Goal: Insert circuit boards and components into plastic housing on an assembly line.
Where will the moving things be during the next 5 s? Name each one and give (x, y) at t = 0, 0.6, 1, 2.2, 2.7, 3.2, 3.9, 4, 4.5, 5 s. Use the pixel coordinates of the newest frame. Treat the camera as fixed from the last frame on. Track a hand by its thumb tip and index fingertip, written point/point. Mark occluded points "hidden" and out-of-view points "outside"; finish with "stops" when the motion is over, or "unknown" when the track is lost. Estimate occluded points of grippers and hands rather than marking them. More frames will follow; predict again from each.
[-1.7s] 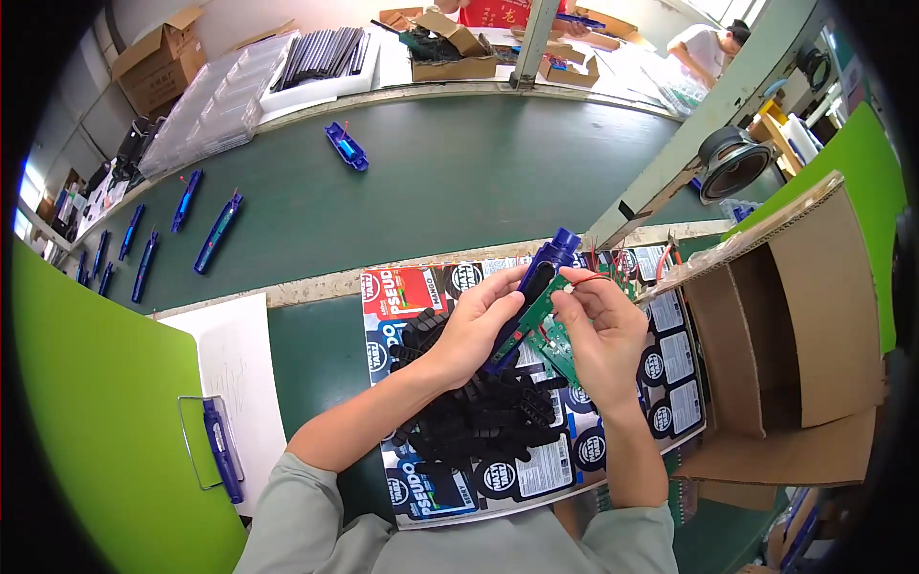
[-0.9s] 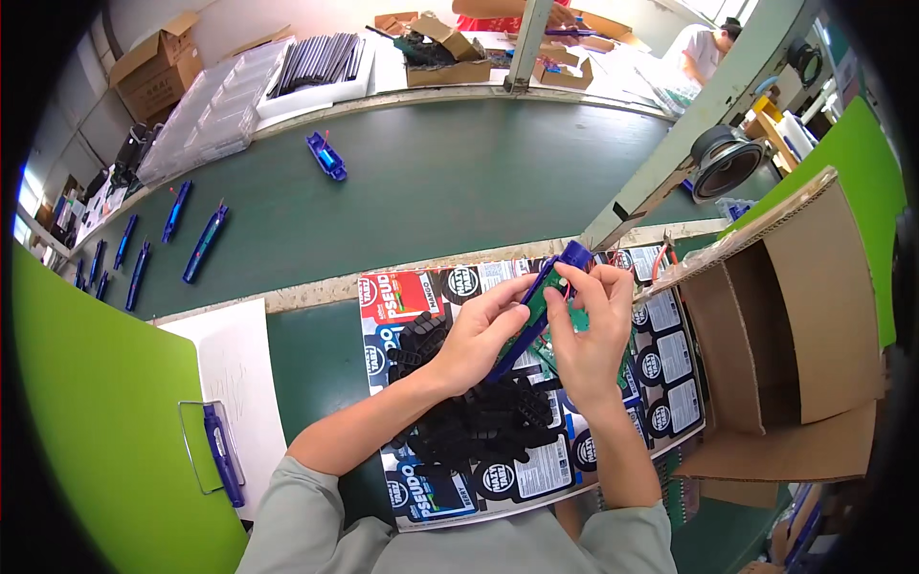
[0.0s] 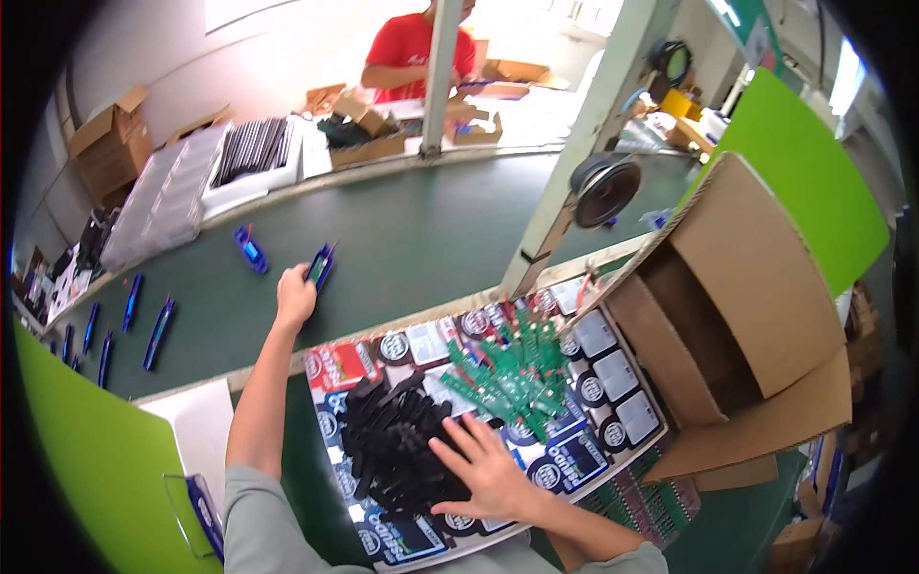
blue plastic housing: (319, 268) (281, 298) stops
green circuit board: (317, 268) (282, 295) stops
pile of black button inserts: (399, 442) (402, 445) (395, 431) (447, 442) (438, 443) (428, 445) (424, 443) (427, 445) stops
left hand: (307, 280)/(309, 265) (385, 422)/(381, 387) (391, 436)/(383, 401) (400, 494)/(394, 436) (403, 485)/(397, 434) (407, 477)/(384, 430) (415, 412)/(412, 378) (418, 415)/(417, 382) (465, 398)/(469, 370) (466, 378)/(476, 355)
right hand: (437, 505)/(436, 439) (430, 494)/(432, 437) (431, 502)/(431, 448) (417, 487)/(430, 451) (429, 494)/(442, 452) (453, 494)/(466, 455) (474, 457)/(480, 432) (477, 454)/(482, 429) (547, 411)/(565, 381) (543, 422)/(555, 396)

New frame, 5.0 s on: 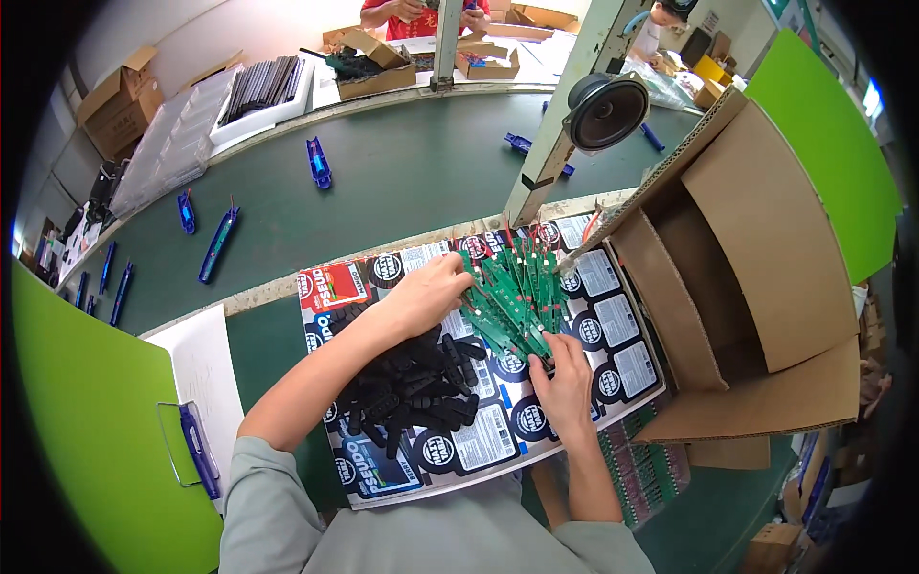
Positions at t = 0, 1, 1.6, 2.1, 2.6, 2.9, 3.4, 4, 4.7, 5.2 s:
blue plastic housing: (526, 148) (526, 148) (526, 148) (526, 148) (499, 136) (497, 142) (309, 158) (262, 258) (233, 266) (229, 274)
black button insert: hidden hidden hidden (451, 342) (454, 323) (461, 320) (483, 308) (420, 284) (412, 277) (412, 283)
pile of green circuit boards: (514, 298) (515, 287) (508, 279) stops
left hand: (456, 309)/(468, 285) (485, 288)/(465, 265) (464, 289)/(463, 275) (446, 238)/(449, 231) (496, 169)/(486, 162) (479, 170)/(475, 164) (404, 252)/(407, 223) (418, 307)/(420, 279) (407, 291)/(413, 276) (407, 290)/(414, 291)
right hand: (533, 361)/(547, 335) (543, 320)/(561, 301) (496, 320)/(503, 305) (451, 351)/(457, 334) (457, 331)/(459, 310) (467, 329)/(468, 310) (498, 310)/(502, 294) (434, 281)/(440, 272) (499, 284)/(506, 268) (508, 303)/(515, 282)

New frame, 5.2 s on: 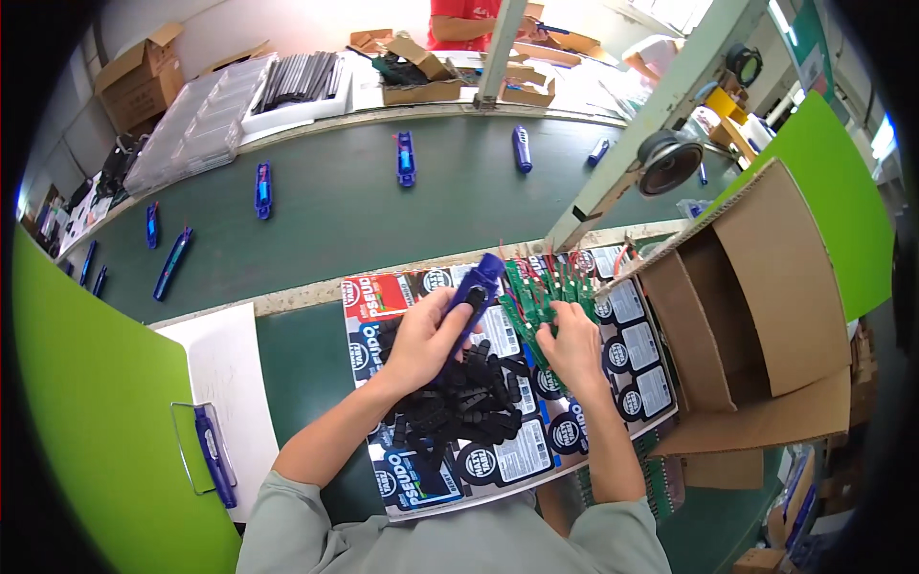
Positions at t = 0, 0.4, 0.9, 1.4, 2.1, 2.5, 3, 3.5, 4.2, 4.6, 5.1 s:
blue plastic housing: (471, 301) (466, 298) (463, 314) (466, 312) (479, 316) (487, 312) (359, 209) (350, 201) (310, 227) stops
blue plastic housing: (521, 148) (521, 148) (521, 148) (521, 148) (521, 148) (521, 148) (521, 148) (521, 148) (477, 139) (514, 251) (523, 292)
green circuit board: hidden (561, 318) (490, 342) (474, 335) (484, 310) (483, 315) (359, 203) (349, 201) (312, 223) stops
black button insert: hidden hidden hidden hidden hidden hidden (483, 344) (506, 331) (506, 340) (525, 306) (517, 300)
left hand: (469, 307)/(473, 308) (469, 308)/(475, 307) (467, 300)/(484, 296) (469, 302)/(489, 286) (484, 322)/(497, 295) (483, 332)/(493, 305) (347, 216)/(345, 201) (324, 217)/(323, 201) (430, 168)/(429, 160) (465, 295)/(475, 270) (497, 315)/(495, 305)
right hand: (548, 324)/(555, 305) (568, 310)/(572, 296) (527, 329)/(538, 298) (505, 326)/(510, 307) (498, 314)/(510, 290) (491, 316)/(515, 282) (484, 351)/(490, 337) (499, 334)/(504, 317) (503, 336)/(500, 321) (538, 302)/(542, 289) (523, 300)/(554, 279)

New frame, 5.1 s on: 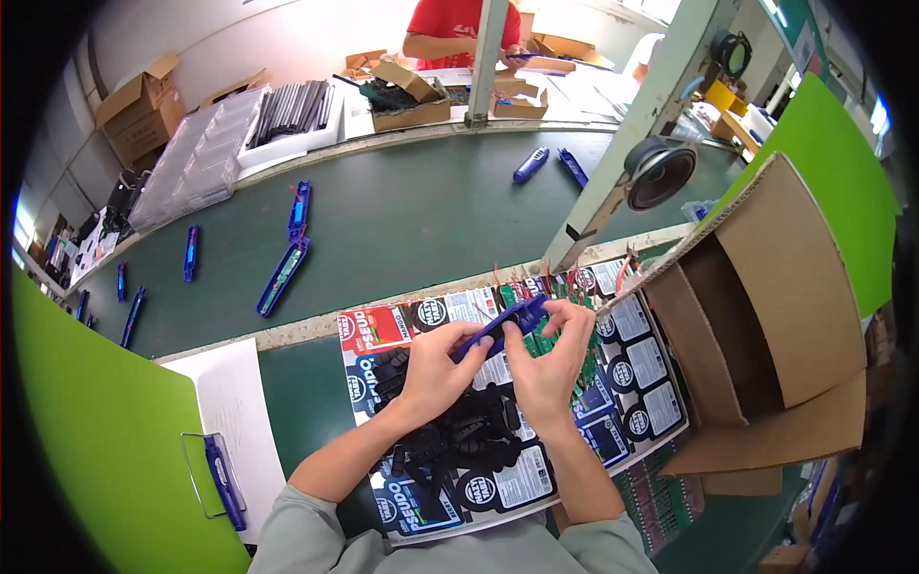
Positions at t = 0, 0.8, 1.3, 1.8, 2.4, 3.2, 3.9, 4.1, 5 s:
blue plastic housing: (498, 327) (488, 317) (477, 322) (482, 324) (493, 331) (301, 243) (265, 272) stops
blue plastic housing: (531, 164) (531, 164) (531, 164) (531, 164) (531, 164) (531, 164) (531, 164) (477, 153) (512, 330)
green circuit board: hidden (564, 325) (540, 342) (487, 346) (495, 334) (301, 243) (266, 268) stops
black button insert: (504, 329) (486, 314) (496, 310) (503, 312) hidden hidden hidden hidden hidden
black button insert: hidden hidden hidden hidden hidden (486, 387) (488, 353) (479, 358) (507, 329)
left hand: (487, 343)/(485, 333) (473, 330)/(475, 319) (482, 324)/(497, 322) (477, 324)/(501, 314) (496, 347)/(507, 324) (303, 257)/(299, 247) (437, 196)/(433, 172) (462, 189)/(460, 168) (487, 349)/(492, 322)
right hand: (510, 327)/(541, 305) (564, 323)/(572, 314) (569, 328)/(577, 298) (518, 338)/(529, 311) (515, 329)/(535, 292) (485, 391)/(486, 382) (493, 350)/(497, 335) (486, 356)/(488, 341) (520, 328)/(530, 319)

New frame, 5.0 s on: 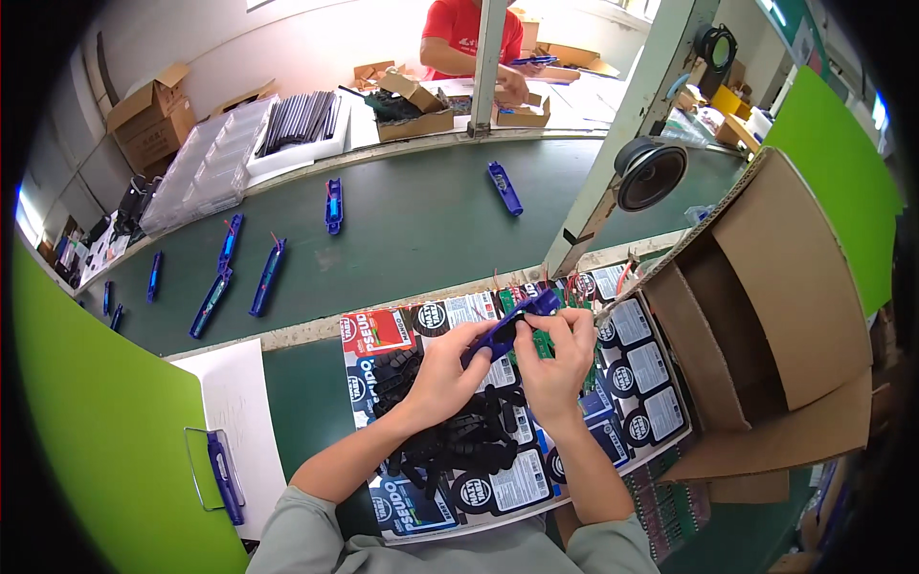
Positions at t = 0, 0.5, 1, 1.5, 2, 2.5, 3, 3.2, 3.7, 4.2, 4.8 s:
blue plastic housing: (505, 329) (516, 343) (493, 329) (474, 321) (475, 327) (478, 328) (483, 336) (491, 336) (495, 333) (312, 243) (272, 264)
green circuit board: hidden hidden (580, 336) (587, 326) (500, 347) (485, 352) (488, 344) (495, 338) (493, 331) (310, 243) (274, 260)
black button insert: hidden hidden hidden hidden hidden hidden hidden hidden hidden (509, 392) (523, 362)
left hand: (488, 352)/(494, 326) (489, 348)/(486, 336) (480, 335)/(480, 320) (485, 330)/(488, 324) (481, 322)/(504, 312) (485, 325)/(506, 314) (489, 329)/(509, 316) (494, 334)/(510, 317) (491, 342)/(500, 313) (302, 253)/(301, 239) (382, 220)/(375, 208)
right hand: (520, 331)/(530, 322) (519, 344)/(547, 318) (580, 335)/(590, 323) (588, 328)/(597, 311) (529, 336)/(539, 312) (515, 345)/(525, 324) (513, 335)/(520, 314) (516, 328)/(527, 305) (512, 326)/(551, 285) (512, 394)/(512, 384) (533, 365)/(527, 353)

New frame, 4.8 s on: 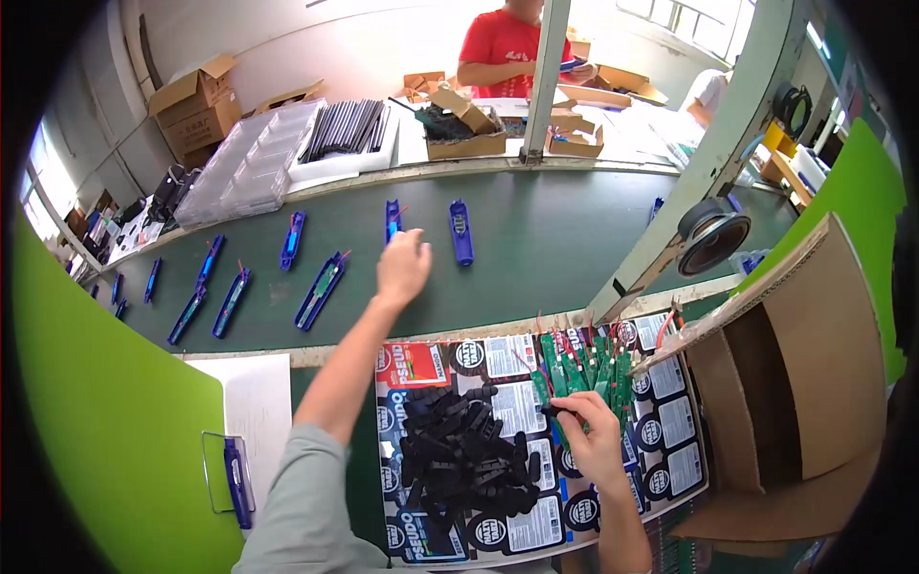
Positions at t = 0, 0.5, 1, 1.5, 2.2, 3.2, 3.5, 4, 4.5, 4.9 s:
blue plastic housing: (461, 232) (505, 256) (544, 404) (542, 441) (490, 423) (431, 432) (436, 431) (427, 430) (479, 436) (463, 424)
green circuit board: hidden hidden hidden hidden (609, 394) (528, 403) (532, 392) (520, 389) (536, 367) (505, 338)
black button insert: (554, 410) (567, 383) (545, 361) (506, 353) (519, 359) (529, 358) (530, 357) (528, 358) hidden hidden
left hand: (424, 246)/(417, 233) (472, 277)/(479, 259) (529, 373)/(534, 352) (495, 365)/(494, 349) (504, 373)/(506, 359) (507, 368)/(527, 356) (507, 369)/(528, 358) (506, 367)/(527, 353) (521, 392)/(530, 361) (487, 357)/(494, 329)
right hand: (564, 414)/(560, 402) (579, 382)/(585, 367) (558, 359)/(578, 342) (623, 376)/(625, 373) (620, 382)/(630, 382) (547, 388)/(575, 351) (550, 385)/(574, 357) (538, 388)/(558, 362) (537, 379)/(579, 346) (541, 378)/(564, 349)

